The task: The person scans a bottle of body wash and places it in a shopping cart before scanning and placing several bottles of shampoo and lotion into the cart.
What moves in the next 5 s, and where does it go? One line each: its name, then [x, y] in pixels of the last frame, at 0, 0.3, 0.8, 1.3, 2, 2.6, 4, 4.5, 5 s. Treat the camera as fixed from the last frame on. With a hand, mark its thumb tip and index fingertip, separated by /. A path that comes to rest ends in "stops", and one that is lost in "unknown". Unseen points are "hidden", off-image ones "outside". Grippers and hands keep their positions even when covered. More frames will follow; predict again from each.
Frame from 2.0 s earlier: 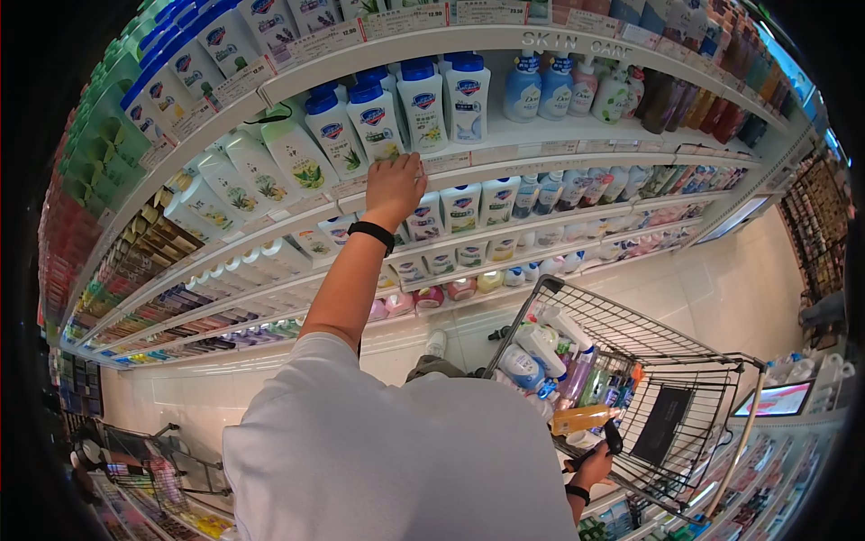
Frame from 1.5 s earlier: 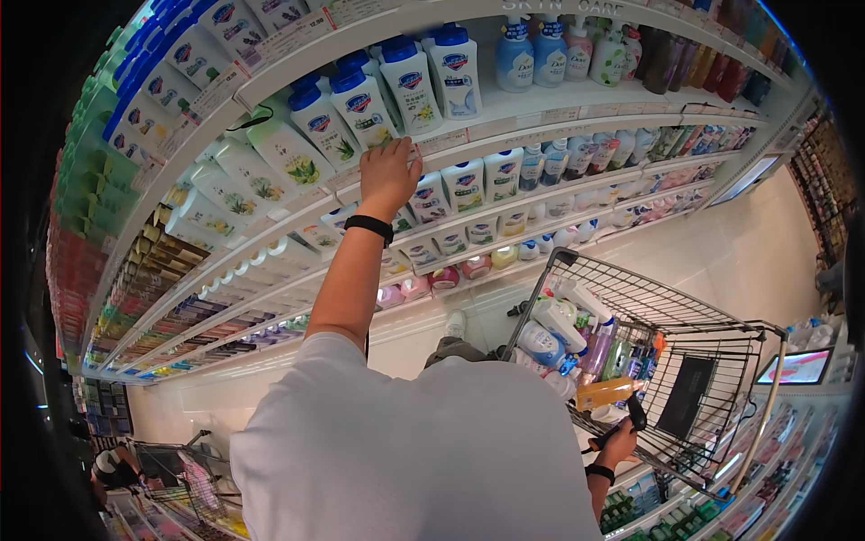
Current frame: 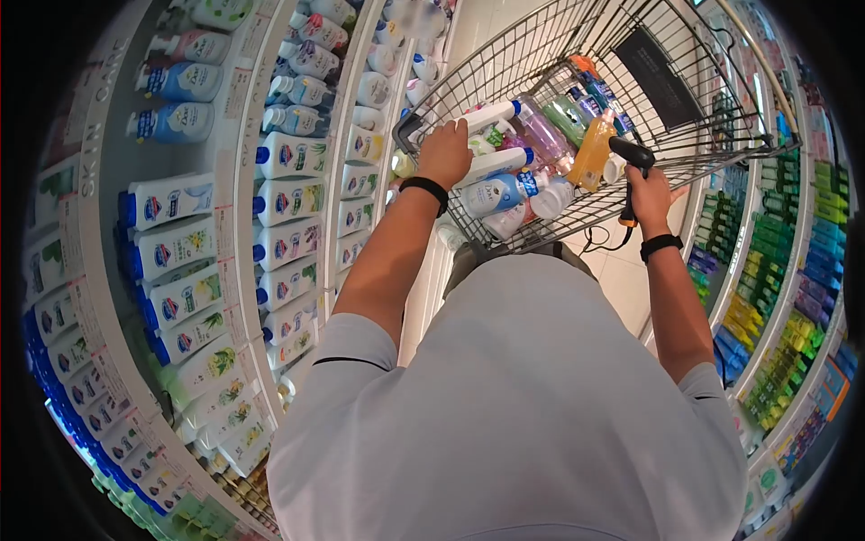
black and orange barcode scanner: [632, 173] [634, 173] [635, 171] [635, 173] [580, 127] [536, 135] [476, 152] [442, 166] [437, 166]
white Safeguard bottle with blue label: [484, 118] [488, 117] [488, 116] [484, 114] [502, 116] [409, 156] [340, 196] [338, 187] [224, 224]
left hand: [466, 151]/[462, 125] [465, 134]/[460, 121] [488, 152]/[479, 139] [468, 131]/[454, 119] [472, 163]/[487, 101] [380, 168]/[434, 122] [296, 210]/[329, 159] [312, 200]/[316, 152] [208, 250]/[187, 229]
right hand: [628, 168]/[637, 178] [630, 169]/[638, 180] [630, 168]/[637, 178] [629, 169]/[635, 181] [606, 125]/[555, 91] [566, 139]/[497, 104] [504, 148]/[441, 135] [468, 154]/[423, 166] [459, 158]/[398, 151]

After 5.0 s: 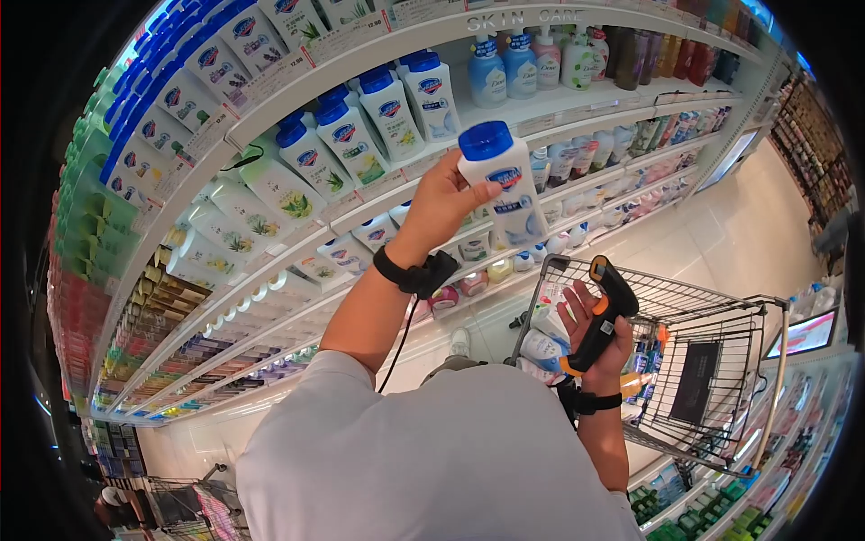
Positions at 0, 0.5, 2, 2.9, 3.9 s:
black and orange barcode scanner: [605, 311] [616, 329] [666, 399] [661, 465] [649, 358]
white Safeguard bottle with blue label: [504, 187] [439, 103] stops
white Safeguard bottle with green herbal label: [551, 326] [551, 326] [551, 326] [571, 333] [602, 330]
left hand: [498, 187]/[493, 155] [440, 107]/[423, 85] [437, 130]/[422, 119] [550, 336]/[554, 320] [610, 322]/[620, 325]
right hand: [622, 320]/[595, 283] [632, 336]/[610, 302] [676, 403]/[666, 384] [664, 471]/[662, 452] [660, 369]/[650, 327]

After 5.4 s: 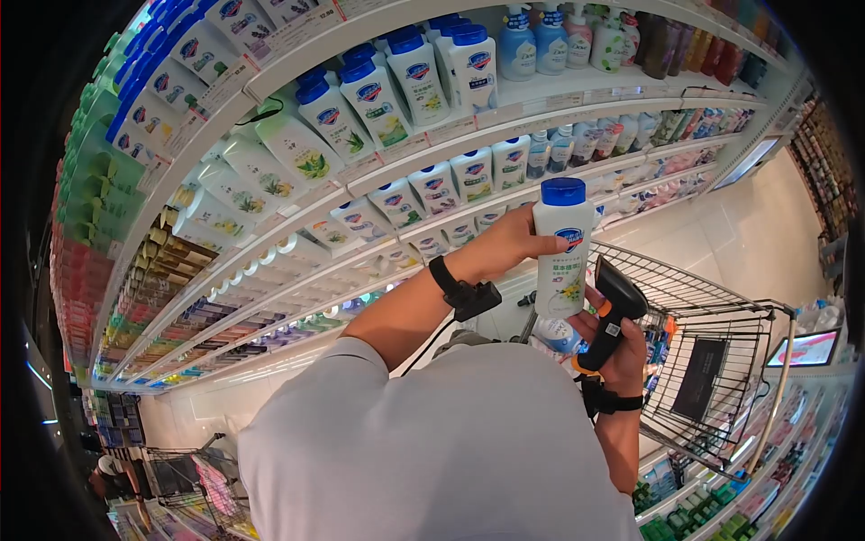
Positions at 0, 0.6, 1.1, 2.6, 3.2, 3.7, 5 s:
black and orange barcode scanner: [615, 312] [633, 319] [643, 327] [640, 336] [643, 322] [650, 321] [645, 358]
white Safeguard bottle with green herbal label: [562, 249] [421, 77] [433, 84] stops
left hand: [568, 243]/[573, 216] [425, 86]/[408, 59] [436, 87]/[424, 65] [415, 102]/[408, 102] [591, 482]/outside [620, 498]/outside [572, 127]/[559, 120]
right hand: [625, 320]/[601, 285] [646, 328]/[622, 294] [656, 336]/[634, 309] [652, 343]/[631, 319] [648, 337]/[627, 316] [650, 343]/[632, 321] [657, 364]/[640, 338]

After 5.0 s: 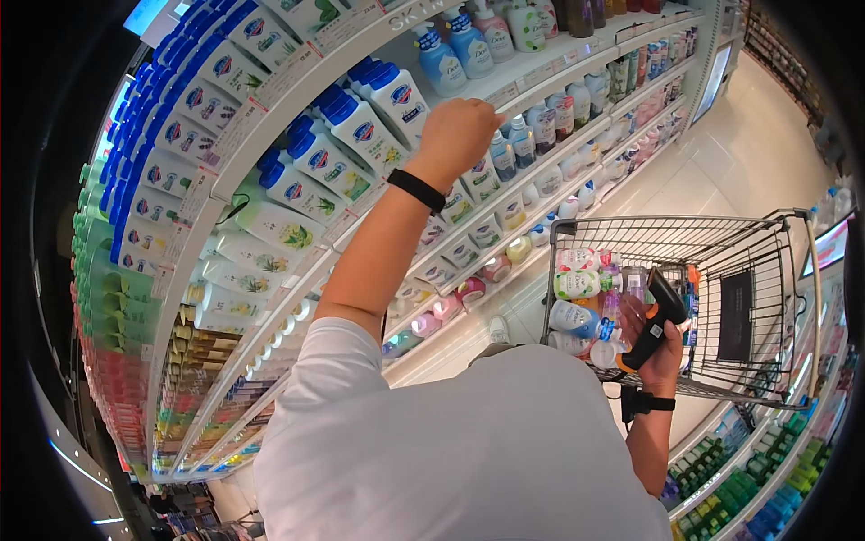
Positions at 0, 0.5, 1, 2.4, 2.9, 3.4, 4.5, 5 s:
left hand: [498, 123]/[485, 121] [441, 141]/[439, 129] [434, 143]/[437, 129] [312, 133]/[295, 135] [313, 132]/[295, 134] [274, 161]/[268, 152] [277, 164]/[275, 156] [281, 162]/[276, 153]

